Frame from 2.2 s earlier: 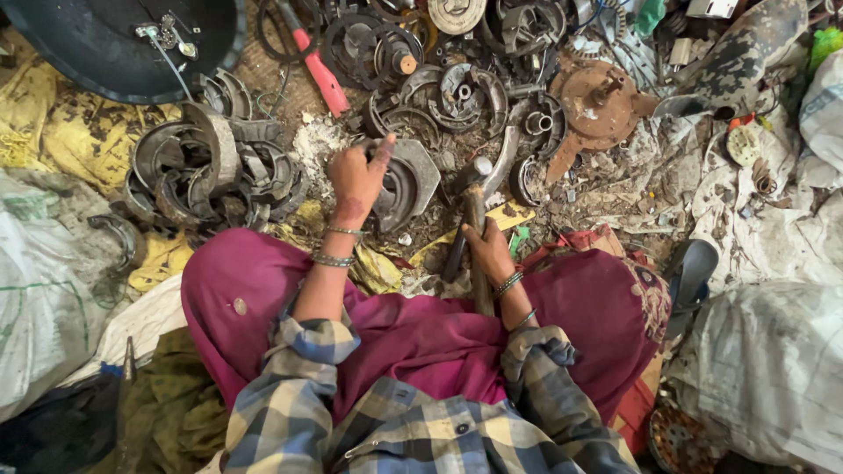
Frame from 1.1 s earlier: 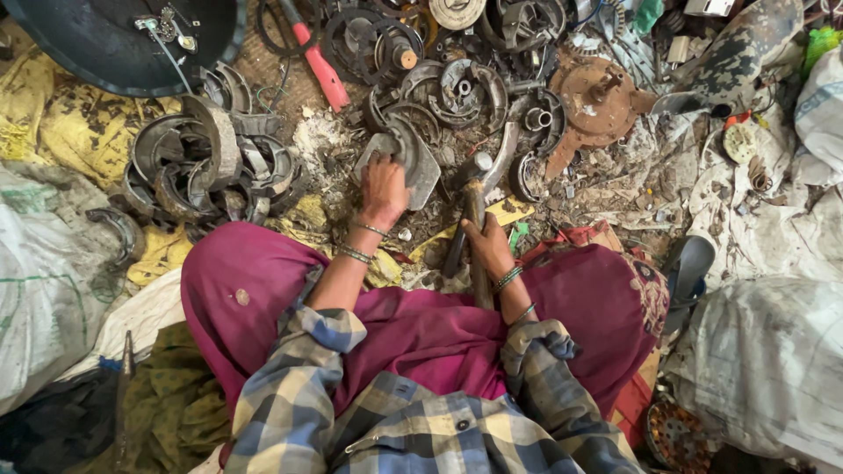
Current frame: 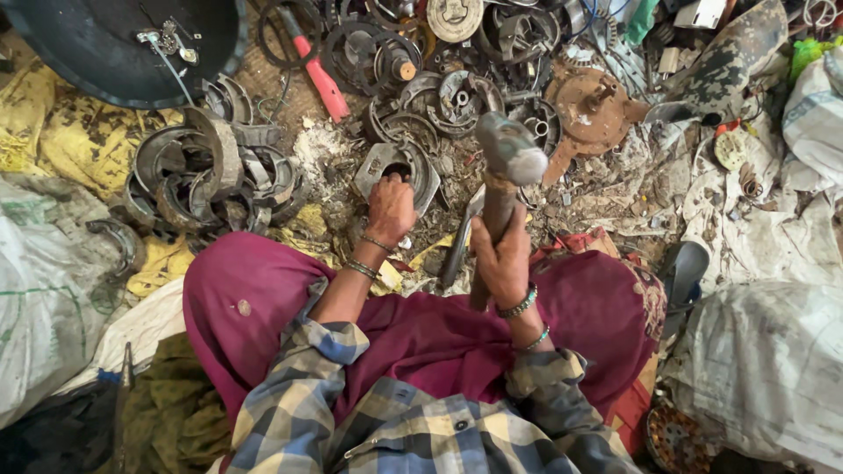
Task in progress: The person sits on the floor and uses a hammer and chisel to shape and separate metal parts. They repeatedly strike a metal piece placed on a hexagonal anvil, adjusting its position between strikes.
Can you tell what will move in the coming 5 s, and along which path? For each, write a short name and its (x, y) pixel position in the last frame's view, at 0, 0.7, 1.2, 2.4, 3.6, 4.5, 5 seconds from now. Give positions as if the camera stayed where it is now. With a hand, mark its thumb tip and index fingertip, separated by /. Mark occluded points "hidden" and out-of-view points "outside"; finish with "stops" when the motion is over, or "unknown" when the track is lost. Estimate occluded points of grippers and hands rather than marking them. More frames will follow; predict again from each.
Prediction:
wooden-handled hammer: (502, 191) (523, 201) (495, 189) (461, 209) (533, 200) (465, 199) (531, 185)
left hand: (410, 207)/(403, 195) (406, 203)/(404, 198) (412, 206)/(404, 197) (414, 216)/(405, 198) (429, 214)/(411, 200) (424, 214)/(409, 199) (418, 210)/(408, 199)
right hand: (477, 224)/(496, 210) (490, 221)/(511, 207) (476, 223)/(489, 213) (450, 227)/(467, 220) (502, 232)/(515, 222) (457, 224)/(475, 215) (505, 223)/(518, 213)

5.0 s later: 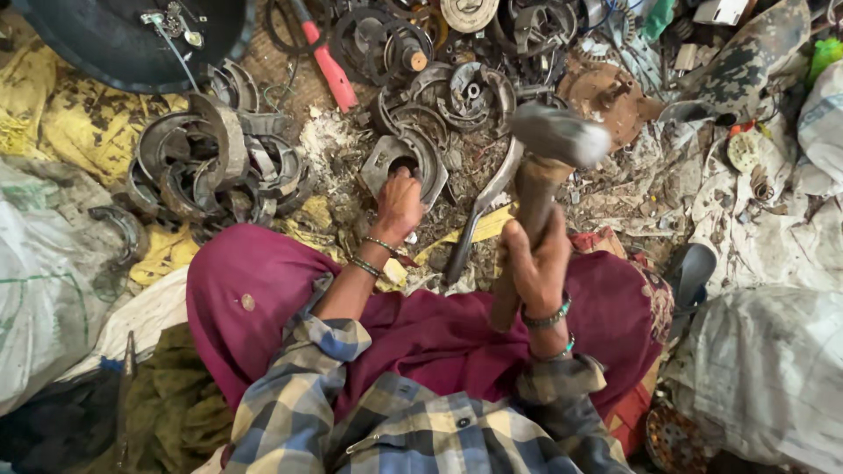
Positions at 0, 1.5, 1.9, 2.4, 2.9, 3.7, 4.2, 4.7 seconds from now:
wooden-handled hammer: (540, 184) (532, 184) (472, 215) (556, 196) (492, 210) (496, 204) (462, 209) (589, 214)
right hand: (512, 222)/(525, 212) (506, 218)/(519, 200) (464, 237)/(483, 232) (525, 225)/(546, 208) (482, 233)/(490, 227) (483, 233)/(497, 225) (459, 230)/(478, 215) (534, 233)/(559, 215)

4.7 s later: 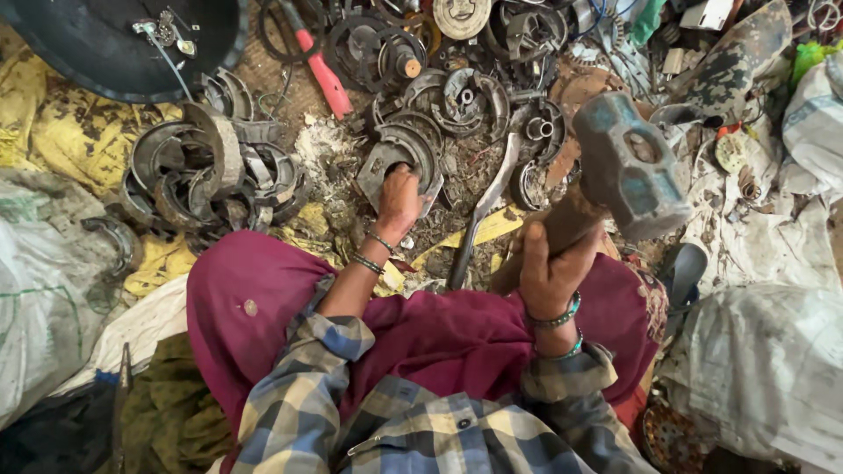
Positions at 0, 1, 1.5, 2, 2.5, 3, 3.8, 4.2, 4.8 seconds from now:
wooden-handled hammer: (586, 211) (462, 213) (556, 192) (487, 196) (467, 196) (560, 192) (523, 182) (489, 194) (554, 201)
left hand: (428, 199)/(417, 182) (414, 191)/(415, 188) (417, 197)/(410, 187) (413, 196)/(410, 190) (413, 196)/(411, 192) (406, 194)/(407, 195) (414, 193)/(410, 197) (406, 189)/(406, 191) (436, 203)/(413, 162)
right hand: (532, 230)/(556, 211) (455, 240)/(474, 224) (523, 225)/(542, 206) (476, 217)/(488, 208) (457, 219)/(477, 204) (527, 216)/(546, 196) (499, 208)/(515, 195) (481, 214)/(492, 212) (536, 205)/(534, 209)

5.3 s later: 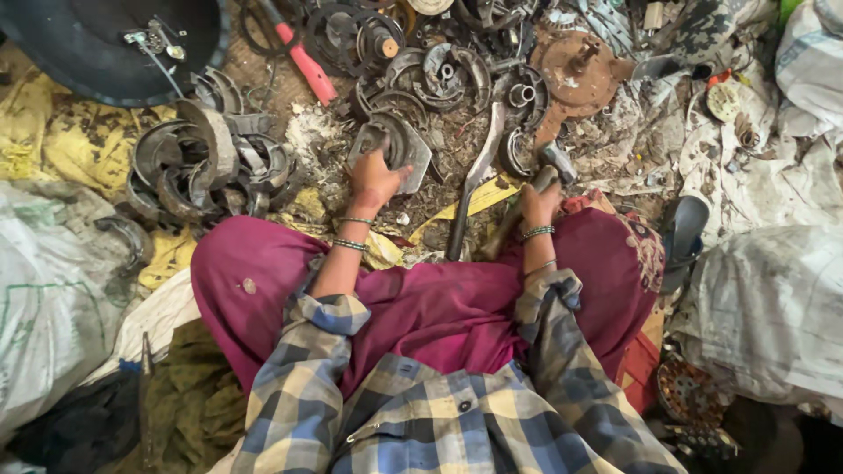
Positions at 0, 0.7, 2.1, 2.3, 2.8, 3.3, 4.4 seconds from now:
wooden-handled hammer: (537, 188) (520, 190) stops
long curved steel blade: (477, 171) (471, 172) (478, 172) (472, 154) (429, 156) (421, 157) (446, 155)
curved metal brake shoe: (394, 133) (402, 136) (373, 145) (373, 144) (377, 151) (386, 160) (385, 158)
left hand: (407, 173)/(383, 140) (361, 128)/(374, 124) (372, 159)/(363, 138) (374, 158)/(368, 135) (380, 165)/(373, 145) (384, 173)/(377, 163) (382, 171)/(376, 163)
right hand: (526, 183)/(558, 176) (447, 198)/(455, 188) (461, 196)/(459, 194) (445, 208)/(450, 198) (434, 218)/(446, 201) (437, 210)/(449, 197) (444, 203)/(458, 187)

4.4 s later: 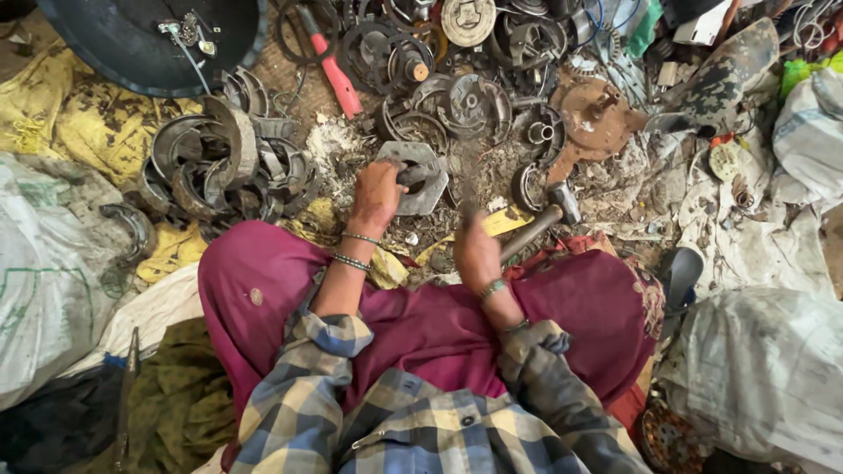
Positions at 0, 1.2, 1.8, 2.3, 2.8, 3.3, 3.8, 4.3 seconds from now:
long curved steel blade: (470, 178) (462, 165) (466, 168) (452, 165) (450, 170) (563, 169) (649, 174) (623, 145)
left hand: (404, 186)/(399, 177) (400, 166)/(400, 169) (398, 168)/(395, 174) (397, 162)/(398, 167) (405, 167)/(401, 169) stops
right hand: (463, 223)/(478, 210) (456, 225)/(470, 214) (459, 232)/(472, 216) (453, 228)/(465, 217) (467, 219)/(476, 206) (488, 205)/(504, 200) (514, 209)/(535, 202) (512, 213)/(528, 206)

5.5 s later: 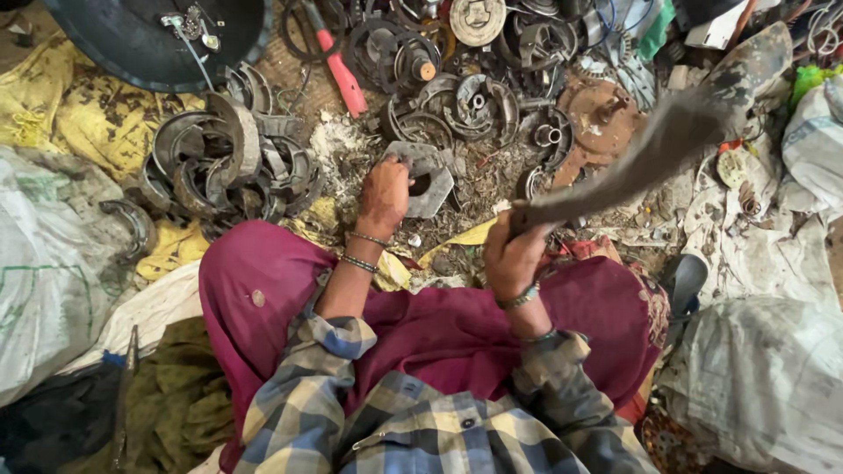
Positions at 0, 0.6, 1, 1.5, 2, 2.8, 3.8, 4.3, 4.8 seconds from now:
long curved steel blade: (626, 182) (568, 174) (507, 144) (461, 170) (464, 180) (451, 181) (453, 187) stops
curved metal brake shoe: (414, 169) (418, 171) (418, 170) (421, 173) (420, 167) (430, 163) (373, 132) (376, 146) (379, 136)
left hand: (406, 169)/(402, 173) (414, 177)/(414, 161) (414, 180)/(414, 161) (414, 172)/(413, 169) (402, 180)/(397, 176) (440, 178)/(427, 149) (382, 124)/(351, 118) (376, 124)/(368, 133) (374, 129)/(370, 135)
right hand: (501, 222)/(514, 214) (485, 224)/(500, 219) (481, 226)/(496, 215) (461, 238)/(474, 223) (463, 240)/(475, 224) (448, 240)/(460, 233) (448, 241)/(461, 235) (449, 242)/(461, 236) (453, 238)/(454, 233)

